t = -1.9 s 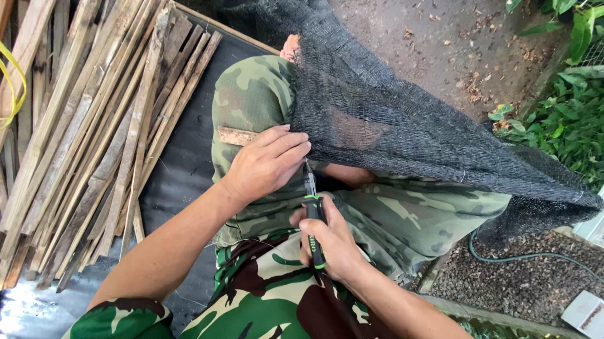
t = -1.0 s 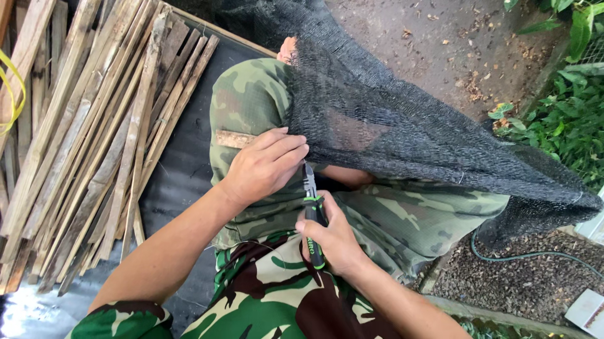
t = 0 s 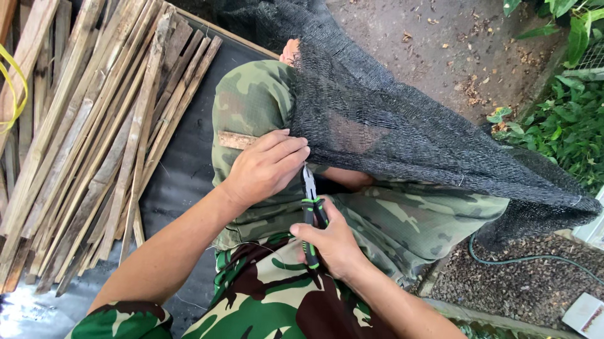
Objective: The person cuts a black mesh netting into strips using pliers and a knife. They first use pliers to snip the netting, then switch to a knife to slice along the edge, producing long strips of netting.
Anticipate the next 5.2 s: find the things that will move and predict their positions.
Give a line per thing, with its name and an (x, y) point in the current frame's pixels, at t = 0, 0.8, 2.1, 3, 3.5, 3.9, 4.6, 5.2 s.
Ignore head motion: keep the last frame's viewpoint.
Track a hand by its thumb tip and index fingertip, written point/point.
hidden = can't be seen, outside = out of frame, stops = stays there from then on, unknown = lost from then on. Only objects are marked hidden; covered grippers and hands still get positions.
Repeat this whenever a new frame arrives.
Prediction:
green and black pliers: (312, 215) (311, 216) (309, 211) (309, 207) (309, 211) (318, 203) (315, 191) (324, 183)
right hand: (294, 230)/(304, 217) (312, 208)/(295, 222) (303, 210)/(294, 222) (316, 214)/(293, 215) (306, 209)/(292, 227) (321, 220)/(309, 215) (318, 206)/(314, 202) (321, 194)/(319, 175)

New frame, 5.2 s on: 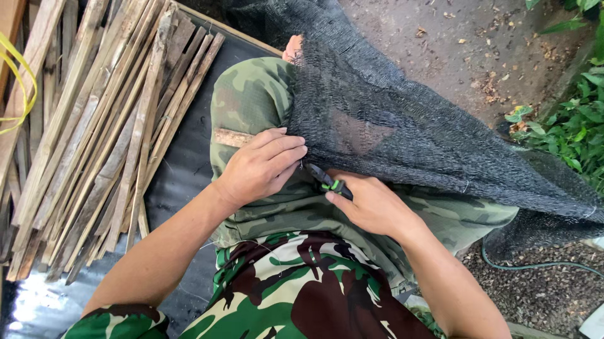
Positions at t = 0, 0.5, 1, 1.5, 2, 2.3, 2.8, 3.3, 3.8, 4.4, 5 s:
green and black pliers: (329, 184) (323, 182) (322, 180) (322, 181) (319, 181) (327, 179) (374, 168) (370, 171) (315, 185) (315, 187) (316, 190)
left hand: (296, 163)/(303, 150) (293, 164)/(303, 149) (292, 163)/(303, 148) (292, 164)/(302, 149) (292, 163)/(303, 149) (292, 163)/(303, 149) (299, 166)/(302, 148) (299, 162)/(301, 148) (294, 163)/(301, 142) stops
right hand: (326, 196)/(325, 175) (318, 193)/(325, 181) (317, 192)/(325, 182) (318, 193)/(326, 182) (309, 196)/(323, 188) (315, 185)/(325, 175) (360, 172)/(371, 152) (356, 176)/(371, 157) (305, 197)/(321, 180) (302, 188)/(309, 194) (298, 186)/(300, 192)

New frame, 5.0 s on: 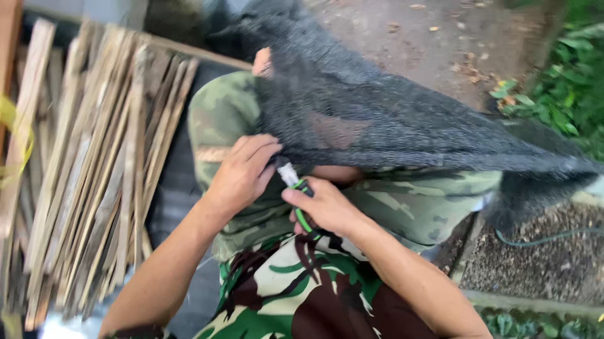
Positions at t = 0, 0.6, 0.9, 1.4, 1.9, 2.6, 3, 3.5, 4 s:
green and black pliers: (297, 193) (451, 227) hidden hidden hidden (431, 246) stops
black mesh netting: (368, 118) (385, 109) (385, 110) (348, 106) (395, 123) (425, 136) (454, 142) (524, 152) (536, 158)
pale wooden slat: (213, 153) (214, 156) (198, 147) hidden hidden hidden hidden hidden hidden
orange wooden plank: hidden (433, 238) (433, 238) (433, 238) (433, 238) (433, 238) (443, 218) (420, 293) (424, 231)
left hand: (274, 168)/(278, 148) (274, 161)/(276, 138) (256, 154)/(259, 135) (183, 140)/(176, 126) (194, 159)/(195, 127) (485, 216)/(496, 203) (477, 214)/(494, 199) (544, 185)/(572, 170) (568, 178)/(591, 164)
right hand: (284, 193)/(289, 198) (443, 224)/(455, 226) (394, 222)/(398, 222) (435, 225)/(435, 223) (506, 202)/(498, 203) (474, 197)/(460, 215) (426, 222)/(447, 221) (424, 272)/(434, 272) (409, 266)/(430, 259)

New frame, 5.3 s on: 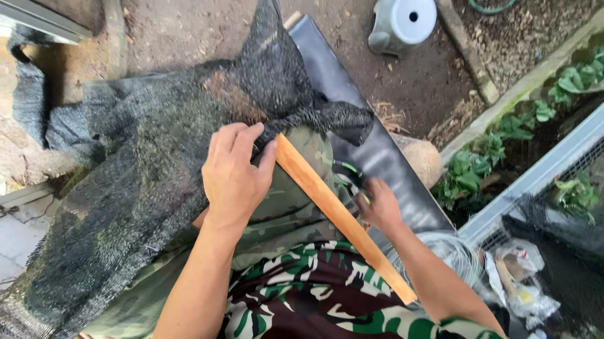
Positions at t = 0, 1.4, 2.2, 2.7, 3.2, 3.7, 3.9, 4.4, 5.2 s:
black mesh netting: (170, 155) (142, 158) (145, 161) (145, 162) (143, 163) (141, 165) (144, 166) (144, 164) (152, 162)
yellow-handled knife: (361, 195) (285, 147) (281, 147) (276, 142) (277, 128) (278, 113) (286, 142) (283, 159) (289, 161)
left hand: (273, 143)/(261, 125) (265, 149)/(251, 132) (248, 149)/(243, 142) (261, 147)/(247, 139) (260, 148)/(240, 136) (258, 144)/(241, 132) (257, 144)/(240, 133) (255, 148)/(236, 137) (257, 151)/(243, 141)
right hand: (356, 194)/(363, 186) (296, 159)/(297, 150) (292, 157)/(291, 144) (289, 155)/(285, 141) (271, 145)/(286, 128) (269, 134)/(284, 115) (294, 155)/(293, 141) (296, 172)/(295, 159) (300, 172)/(299, 161)

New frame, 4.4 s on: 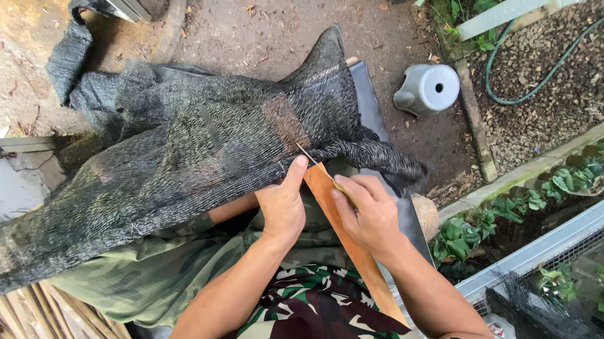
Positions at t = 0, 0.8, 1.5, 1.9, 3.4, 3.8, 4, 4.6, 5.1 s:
black mesh netting: (198, 151) (202, 151) (193, 147) (195, 147) (188, 150) (183, 149) stops
yellow-handled knife: (327, 176) (331, 180) (338, 192) (337, 196) (329, 194) (334, 209) (335, 209) (324, 195) (341, 221)
left hand: (302, 160)/(286, 147) (300, 163)/(287, 152) (309, 192)/(303, 180) (307, 174)/(305, 157) (307, 173)/(303, 156) stops
right hand: (334, 191)/(339, 179) (337, 192)/(340, 182) (341, 205)/(346, 195) (339, 206)/(345, 197) (327, 203)/(332, 195) (331, 216)/(335, 209) (333, 220)/(339, 213) (322, 204)/(327, 196) (337, 225)/(342, 219)

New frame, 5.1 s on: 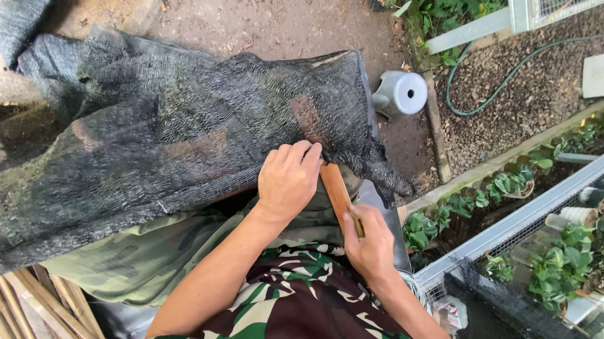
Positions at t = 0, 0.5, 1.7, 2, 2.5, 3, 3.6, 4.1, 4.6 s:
yellow-handled knife: (351, 207) (359, 197) (345, 187) (347, 201) (358, 199) (340, 187) (350, 197) (345, 187) (354, 206)
right hand: (347, 212)/(353, 205) (357, 207)/(365, 199) (343, 196)/(350, 189) (344, 206)/(350, 198) (355, 203)/(364, 197) (339, 196)/(345, 190) (349, 206)/(357, 201) (341, 197)/(350, 191) (351, 211)/(359, 206)

